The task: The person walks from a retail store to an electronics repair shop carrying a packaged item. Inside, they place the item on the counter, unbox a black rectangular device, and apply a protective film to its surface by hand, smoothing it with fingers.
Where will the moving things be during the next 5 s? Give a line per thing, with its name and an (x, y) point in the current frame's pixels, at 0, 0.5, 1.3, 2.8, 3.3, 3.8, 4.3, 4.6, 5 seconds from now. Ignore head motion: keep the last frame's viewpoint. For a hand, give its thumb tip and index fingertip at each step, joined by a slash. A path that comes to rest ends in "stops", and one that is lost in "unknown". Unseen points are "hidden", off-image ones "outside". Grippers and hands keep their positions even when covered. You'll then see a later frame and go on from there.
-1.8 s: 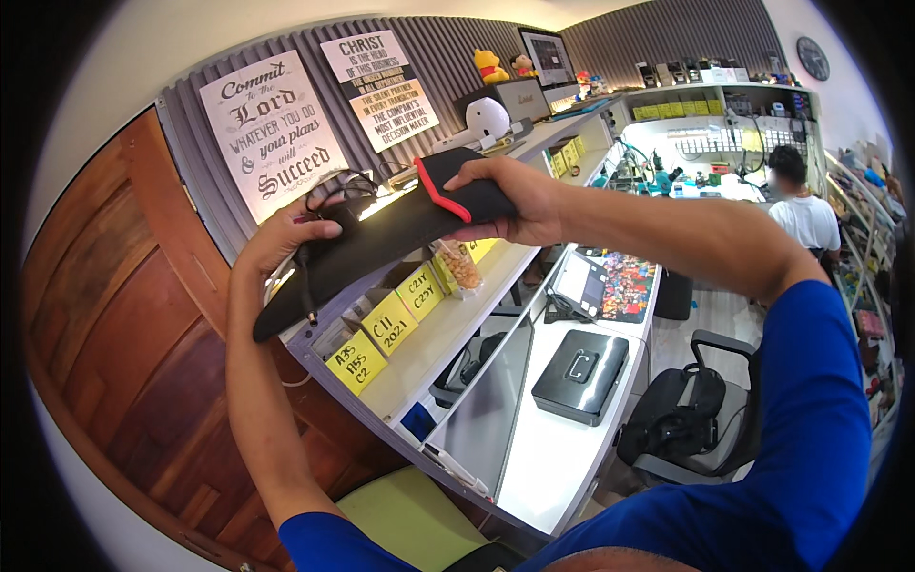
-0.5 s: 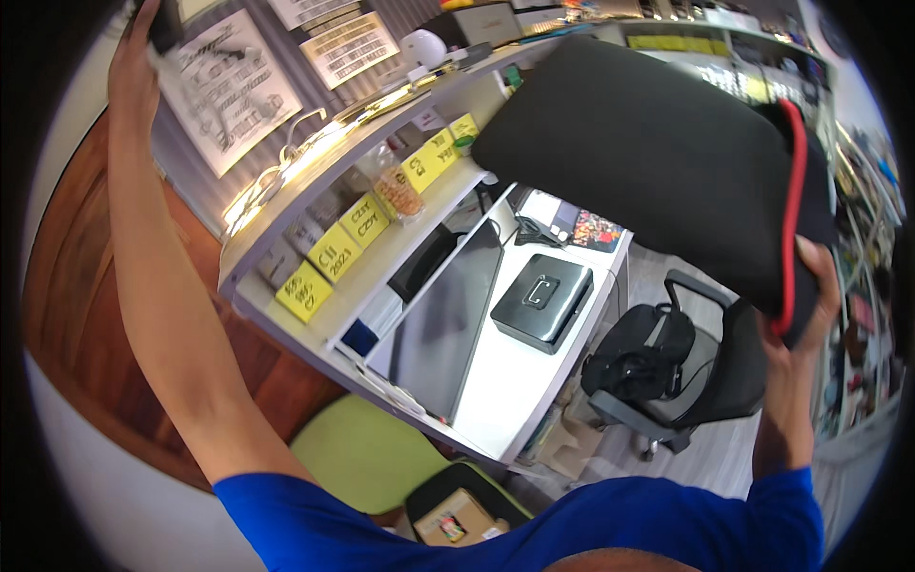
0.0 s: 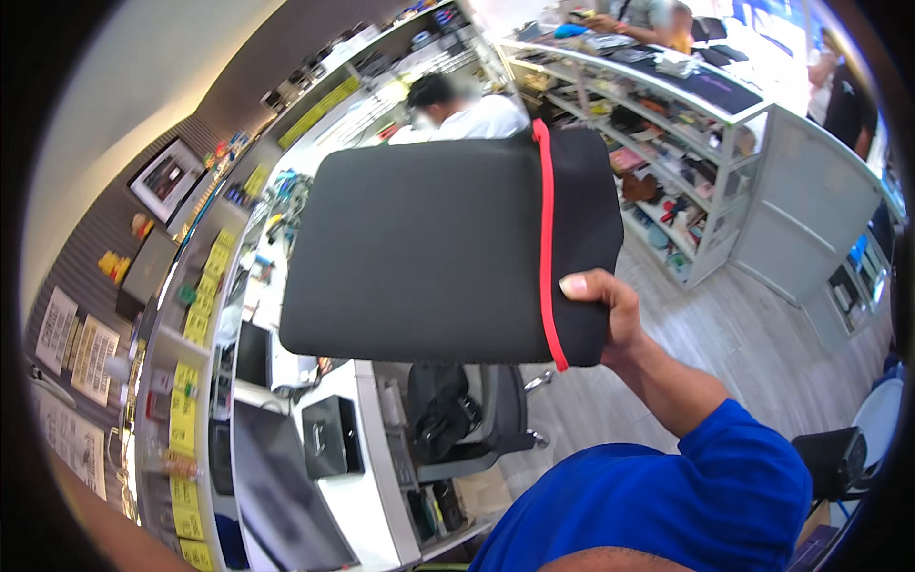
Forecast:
black laptop sleeve with red trim: (450, 246) (583, 224) (495, 157) (369, 180) (348, 229) (314, 249) (304, 256) (309, 252) (319, 254)
black charger with bundled cables: hidden hidden (376, 162) (320, 268) (310, 270) stops
right hand: (572, 283)/(538, 296) (673, 272)/(648, 252) (558, 161)/(548, 166) (398, 150)/(393, 156) (376, 208)/(376, 217) (359, 239)/(363, 247) (338, 262)/(340, 267) (329, 253)/(329, 261) (353, 244)/(356, 258)

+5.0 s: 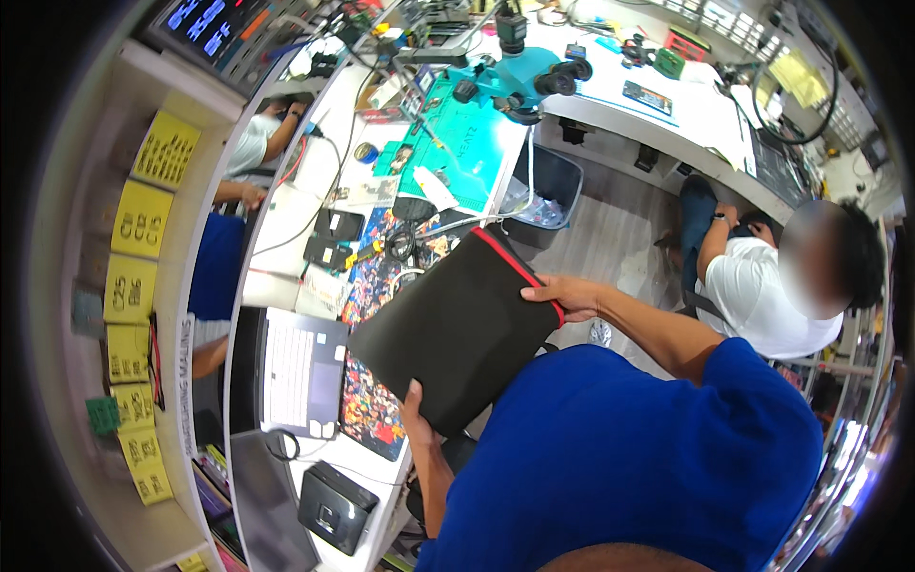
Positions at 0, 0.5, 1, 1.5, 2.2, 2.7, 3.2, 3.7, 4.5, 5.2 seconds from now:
black laptop sleeve with red trim: (455, 332) (463, 326) (385, 389) (415, 371) (415, 371) hidden hidden hidden hidden hidden
black laptop with yellow note: hidden (562, 248) (623, 216) (653, 213) (656, 220) (666, 178) (676, 161) (692, 156) (740, 151) hidden
left hand: (412, 385)/(416, 368) (400, 364)/(408, 358) (363, 441)/(374, 438) (380, 346)/(382, 335) (627, 199)/(634, 200) (636, 176)/(641, 177) (655, 152)/(656, 156) (683, 139)/(670, 144) (605, 292)/(599, 296) (732, 413)/(731, 398)
right hand: (527, 275)/(508, 283) (578, 258)/(554, 271) (689, 235)/(669, 230) (711, 254)/(699, 246) (749, 219)/(739, 215) (702, 257)/(708, 216) (692, 312)/(692, 299) (576, 467)/(572, 465) (636, 501)/(634, 497) (614, 530)/(614, 524)

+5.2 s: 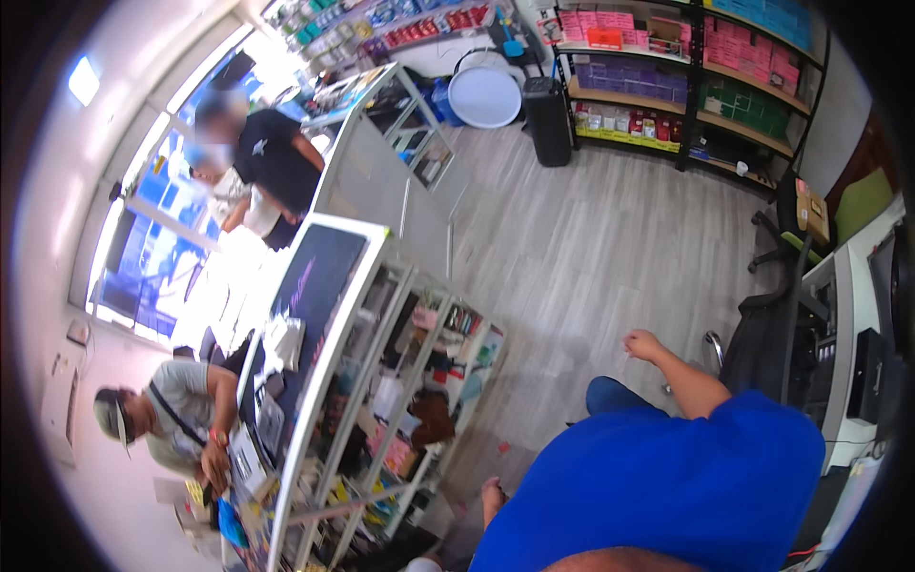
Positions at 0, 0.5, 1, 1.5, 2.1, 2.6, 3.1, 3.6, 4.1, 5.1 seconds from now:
pink and green sticker sheet: hidden (494, 190) (467, 119) (450, 77) (413, 73) (373, 78) (360, 71) stops
left hand: (485, 467)/(481, 471) (458, 170)/(493, 162) (461, 116)/(465, 123) (450, 74)/(450, 74) (412, 69)/(415, 73) (372, 77)/(375, 81) (356, 73)/(359, 77) (353, 75)/(355, 78) (351, 77)/(354, 82) (360, 71)/(362, 75)
right hand: (623, 340)/(621, 344) (519, 173)/(514, 173) (465, 115)/(467, 118) (455, 73)/(459, 75) (414, 66)/(416, 67) (374, 73)/(373, 74) (357, 70)/(355, 69) (354, 73)/(352, 72) (353, 72)/(351, 73) (338, 82)/(341, 86)

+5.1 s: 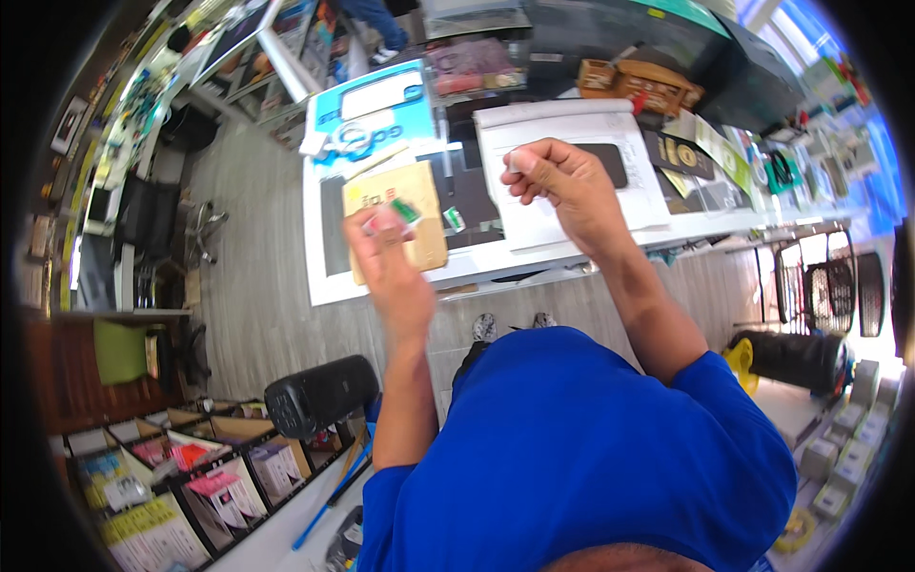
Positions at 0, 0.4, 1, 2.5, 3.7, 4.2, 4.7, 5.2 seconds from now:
pink and green sticker sheet: (392, 217) (435, 212) hidden hidden hidden hidden hidden hidden
small white sticker: (510, 163) (622, 181) (576, 165) (578, 184) (578, 183) (593, 165) (673, 168) (687, 185)
left hand: (386, 216)/(392, 214) (429, 206)/(435, 200) (538, 207)/(524, 147) (533, 223)/(520, 162) (521, 162)/(513, 160) (513, 154)/(504, 153) (546, 222)/(530, 151) (530, 228)/(522, 156)
right hand: (523, 157)/(511, 164) (624, 178)/(617, 177) (584, 182)/(582, 173) (601, 210)/(583, 184) (605, 211)/(584, 177) (605, 163)/(603, 154) (686, 168)/(678, 161) (689, 184)/(675, 177)

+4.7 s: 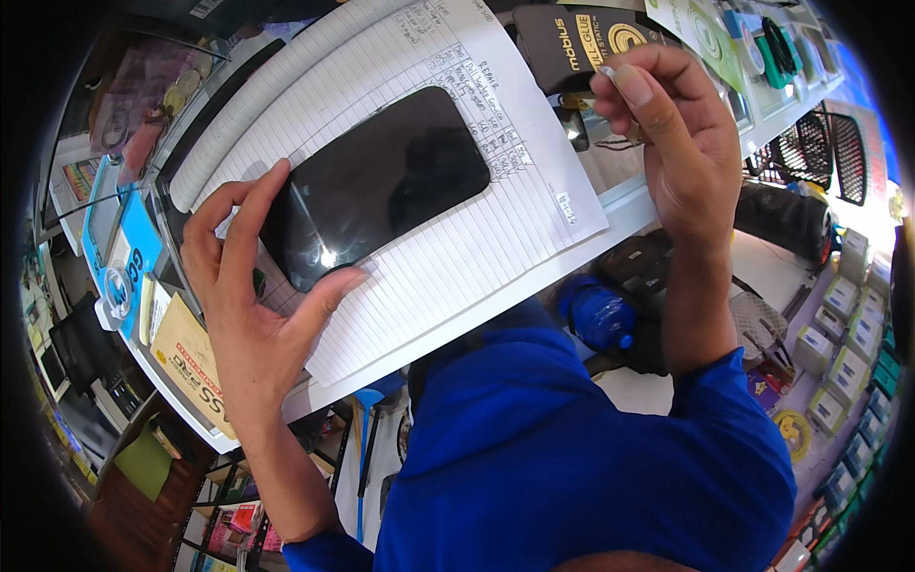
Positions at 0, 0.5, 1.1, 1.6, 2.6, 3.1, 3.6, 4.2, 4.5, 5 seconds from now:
pink and green sticker sheet: hidden hidden hidden (196, 352) (194, 378) stops
small white sticker: (606, 74) (644, 116) hidden hidden hidden hidden hidden hidden hidden hidden
left hand: (365, 287)/(281, 175) (347, 298)/(273, 194) (160, 401)/(155, 369) (209, 335)/(181, 318) unknown
right hand: (638, 78)/(615, 56) (649, 115)/(613, 99) (616, 117)/(603, 93) (261, 358)/(252, 345) unknown

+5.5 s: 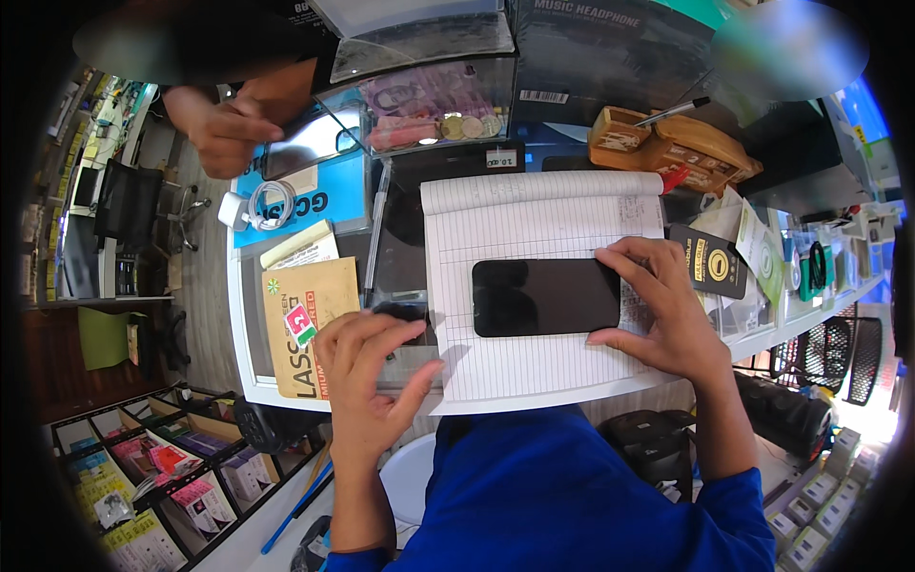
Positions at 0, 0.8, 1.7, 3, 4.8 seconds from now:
left hand: (437, 369)/(418, 330) (509, 332)/(500, 246) (554, 340)/(570, 254) (559, 334)/(576, 253) (566, 339)/(576, 254)
right hand: (598, 346)/(607, 254) (612, 319)/(613, 253) (615, 322)/(632, 297) (618, 330)/(631, 310) (616, 323)/(636, 296)

